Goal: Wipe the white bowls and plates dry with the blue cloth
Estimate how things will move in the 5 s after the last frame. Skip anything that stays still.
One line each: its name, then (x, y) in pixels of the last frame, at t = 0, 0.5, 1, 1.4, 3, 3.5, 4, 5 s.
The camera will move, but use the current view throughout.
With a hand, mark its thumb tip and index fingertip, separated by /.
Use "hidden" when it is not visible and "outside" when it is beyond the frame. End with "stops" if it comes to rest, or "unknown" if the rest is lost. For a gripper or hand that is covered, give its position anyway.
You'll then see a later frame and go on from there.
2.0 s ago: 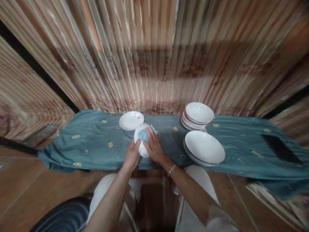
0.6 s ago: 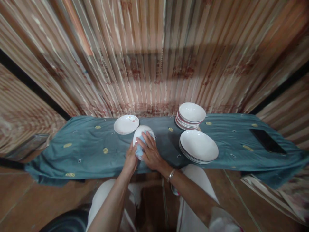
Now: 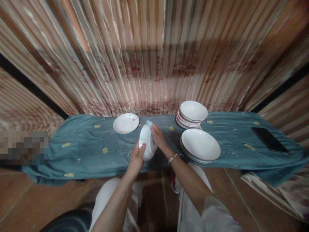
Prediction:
white floral plate: (147, 142) (143, 144) (137, 140) (136, 141) (145, 142) (142, 140) (149, 144) (150, 146)
light blue cloth: (150, 126) (150, 132) (148, 140) (136, 151) (157, 139) hidden hidden (147, 148)
left hand: (145, 144)/(144, 138) (135, 140)/(136, 136) (128, 138)/(129, 133) (128, 139)/(129, 135) (142, 143)/(142, 138) (149, 148)/(149, 143) (157, 158)/(163, 153) (140, 154)/(139, 146)
right hand: (151, 126)/(147, 122) (151, 131)/(149, 128) (149, 146)/(150, 135) (140, 157)/(138, 144) (156, 136)/(150, 138) unknown

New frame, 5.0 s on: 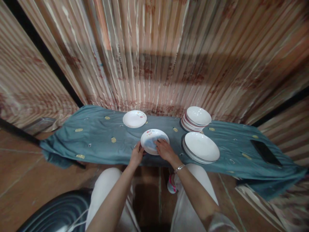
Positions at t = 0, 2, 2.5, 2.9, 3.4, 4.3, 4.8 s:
white floral plate: (155, 142) (154, 142) (154, 143) (176, 137) (205, 142) (202, 144) (202, 145)
light blue cloth: (152, 143) (160, 139) (173, 140) (203, 138) (232, 145) (227, 146) (219, 136)
left hand: (145, 147)/(144, 140) (145, 148)/(145, 140) (144, 147)/(144, 140) (161, 143)/(159, 133) (188, 144)/(189, 135) (188, 147)/(185, 138) (187, 146)/(180, 137)
right hand: (157, 147)/(154, 143) (168, 142)/(166, 136) (173, 145)/(171, 144) (199, 143)/(197, 142) (228, 149)/(226, 149) (225, 150)/(223, 149) (216, 141)/(212, 139)

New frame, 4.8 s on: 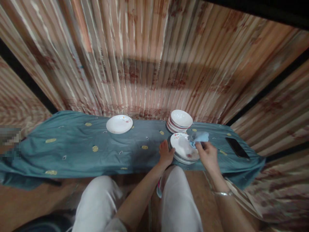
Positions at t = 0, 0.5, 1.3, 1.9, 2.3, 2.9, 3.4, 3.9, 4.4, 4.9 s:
white floral plate: (119, 124) (119, 124) (124, 127) (141, 143) stops
light blue cloth: (199, 138) (149, 137) (144, 142) (146, 148) (142, 149) (137, 136) (130, 144) (139, 151) (144, 138) (133, 147)
left hand: (173, 149)/(167, 140) (131, 138)/(127, 136) (124, 136)/(119, 134) (132, 151)/(132, 147) (131, 150)/(129, 144) stops
right hand: (196, 142)/(194, 141) (150, 140)/(148, 141) (144, 145)/(141, 145) (150, 147)/(146, 142) (145, 149)/(145, 148) (139, 136)/(139, 131) (131, 146)/(126, 147) (141, 153)/(139, 156) (147, 141)/(144, 141) (136, 152)/(131, 150)

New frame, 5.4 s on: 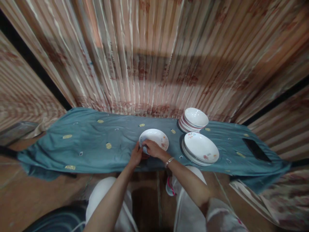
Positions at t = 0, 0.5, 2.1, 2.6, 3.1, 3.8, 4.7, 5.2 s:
light blue cloth: (144, 146) (147, 131) (141, 139) (140, 141) (149, 153) (162, 135) (144, 147) (156, 150)
right hand: (146, 148)/(141, 147) (148, 134)/(146, 134) (140, 139)/(140, 139) (139, 138)/(142, 140) (149, 154)/(147, 153) (163, 139)/(161, 139) (147, 147)/(142, 149) (158, 153)/(157, 155)

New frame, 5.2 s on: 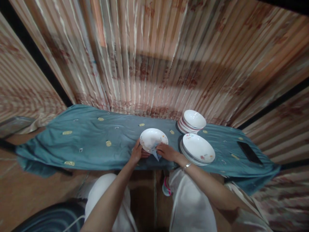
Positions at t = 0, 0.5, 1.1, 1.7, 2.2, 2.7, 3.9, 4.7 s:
light blue cloth: (154, 150) (145, 150) (155, 138) (157, 148) (145, 147) (147, 133) (145, 149) (147, 156)
right hand: (157, 152)/(156, 154) (145, 151)/(144, 150) (154, 143)/(154, 140) (157, 151)/(156, 152) (145, 150)/(142, 145) (150, 137)/(147, 131) (148, 149)/(149, 149) (150, 154)/(149, 154)

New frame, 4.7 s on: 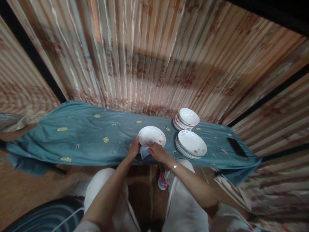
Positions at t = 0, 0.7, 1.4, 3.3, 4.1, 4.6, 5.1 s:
white floral plate: (152, 138) (151, 138) hidden (148, 133) stops
light blue cloth: (144, 151) (156, 139) (144, 147) (141, 125) (147, 124) (145, 124) (153, 125)
left hand: (139, 137)/(141, 135) (143, 142)/(138, 136) unknown
right hand: (147, 150)/(146, 149) (159, 140)/(158, 140) (148, 147)/(144, 148) (141, 132)/(141, 122) (149, 133)/(148, 122) (145, 133)/(145, 123) (156, 130)/(157, 123)

